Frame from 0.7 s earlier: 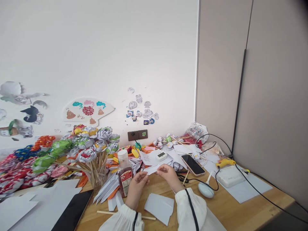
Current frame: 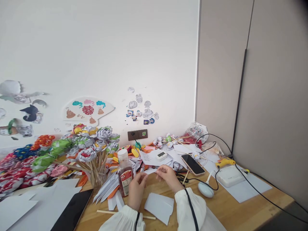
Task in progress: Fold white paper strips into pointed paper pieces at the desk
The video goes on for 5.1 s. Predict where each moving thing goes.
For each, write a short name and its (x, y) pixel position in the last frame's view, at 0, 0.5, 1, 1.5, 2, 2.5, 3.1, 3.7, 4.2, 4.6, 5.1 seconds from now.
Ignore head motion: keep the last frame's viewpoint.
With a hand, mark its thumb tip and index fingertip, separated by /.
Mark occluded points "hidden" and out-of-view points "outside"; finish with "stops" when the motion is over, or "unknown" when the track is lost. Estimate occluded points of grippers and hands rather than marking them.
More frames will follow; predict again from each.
left hand: (149, 175)/(148, 177) (147, 173)/(146, 175) (147, 174)/(146, 176) (149, 174)/(148, 176) (148, 174)/(148, 176) (149, 175)/(146, 176) (154, 179)/(152, 181) (155, 179)/(154, 184) (157, 182)/(154, 185) stops

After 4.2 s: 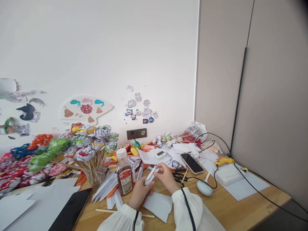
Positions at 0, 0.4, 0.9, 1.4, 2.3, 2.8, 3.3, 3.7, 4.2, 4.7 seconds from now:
left hand: (156, 180)/(153, 183) (155, 180)/(155, 184) (155, 180)/(155, 184) (155, 180)/(156, 183) (155, 184)/(154, 182) (156, 184)/(155, 184) (155, 180)/(155, 184) (154, 179)/(154, 185) (153, 179)/(153, 176) (148, 175)/(151, 175)

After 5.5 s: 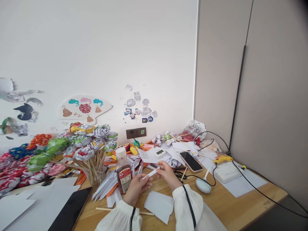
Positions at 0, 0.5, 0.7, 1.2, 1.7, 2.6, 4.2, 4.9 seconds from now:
narrow folded white paper strip: (151, 174) (151, 173) (152, 173) (154, 174) (155, 174) (153, 173) (163, 153) (170, 186)
left hand: (150, 176)/(149, 177) (150, 175)/(147, 180) (149, 174)/(148, 180) (151, 176)/(149, 182) (154, 179)/(151, 186) (151, 176)/(151, 174) (155, 180)/(153, 182) (145, 179)/(147, 178)
right hand: (157, 169)/(157, 166) (158, 169)/(158, 166) (158, 169)/(158, 166) (159, 167)/(158, 166) (158, 166)/(157, 165) (160, 167)/(159, 166) (165, 156)/(166, 154) unknown

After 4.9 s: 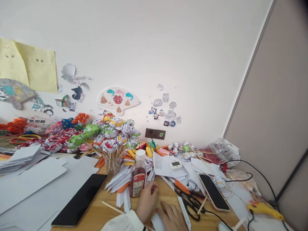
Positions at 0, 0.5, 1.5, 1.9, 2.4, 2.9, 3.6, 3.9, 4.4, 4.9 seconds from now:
small white paper sheet: hidden (165, 209) (163, 187) (167, 192) (167, 189) (169, 190) (168, 194) (168, 194) (168, 195) (167, 198)
left hand: (157, 190)/(159, 190) (162, 186)/(165, 192) (167, 181)/(167, 180) (168, 189)/(167, 181) (170, 193)/(167, 180) (172, 190)/(172, 193) (173, 193)/(172, 197) (173, 191)/(169, 199) (174, 193)/(166, 199) (172, 191)/(169, 199)

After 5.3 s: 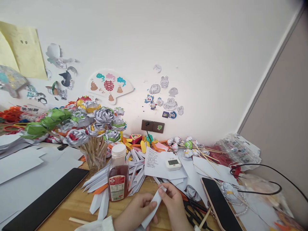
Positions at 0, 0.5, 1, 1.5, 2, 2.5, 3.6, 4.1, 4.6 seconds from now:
small white paper sheet: (153, 207) (156, 200) (157, 197) (157, 191) (157, 191) (159, 195) (161, 189) (153, 184) (152, 182)
left hand: (159, 201)/(156, 211) (161, 207)/(155, 212) (158, 199)/(154, 209) (161, 203)/(158, 203) (160, 202)/(156, 206) (160, 206)/(159, 208) (157, 195)/(153, 204) (155, 190)/(156, 202) (154, 191)/(155, 195)
right hand: (160, 189)/(158, 187) (163, 186)/(162, 183) (162, 186)/(162, 181) (156, 192)/(156, 195) (156, 192)/(157, 196) (168, 183)/(166, 197) (171, 182)/(168, 181) (156, 200)/(152, 192) (156, 200)/(153, 190)

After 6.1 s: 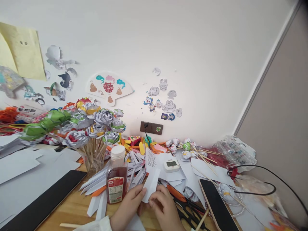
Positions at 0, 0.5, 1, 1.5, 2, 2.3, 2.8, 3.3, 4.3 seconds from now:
small white paper sheet: (151, 184) (154, 187) (154, 187) (154, 188) (155, 188) (156, 193) (148, 202) (152, 207) (149, 206)
left hand: (150, 187)/(147, 198) (154, 193)/(151, 201) (157, 203)/(156, 200) (156, 206)/(157, 199) (148, 195)/(146, 196) (148, 197)/(146, 198) (147, 187)/(144, 195) (152, 191)/(149, 201) (149, 189)/(146, 199)
right hand: (152, 203)/(150, 207) (155, 201)/(152, 194) (156, 201)/(153, 195) (156, 199)/(153, 196) (162, 192)/(163, 182) (164, 192)/(165, 177) (157, 197)/(153, 191) (157, 197)/(153, 187) (155, 199)/(149, 194)

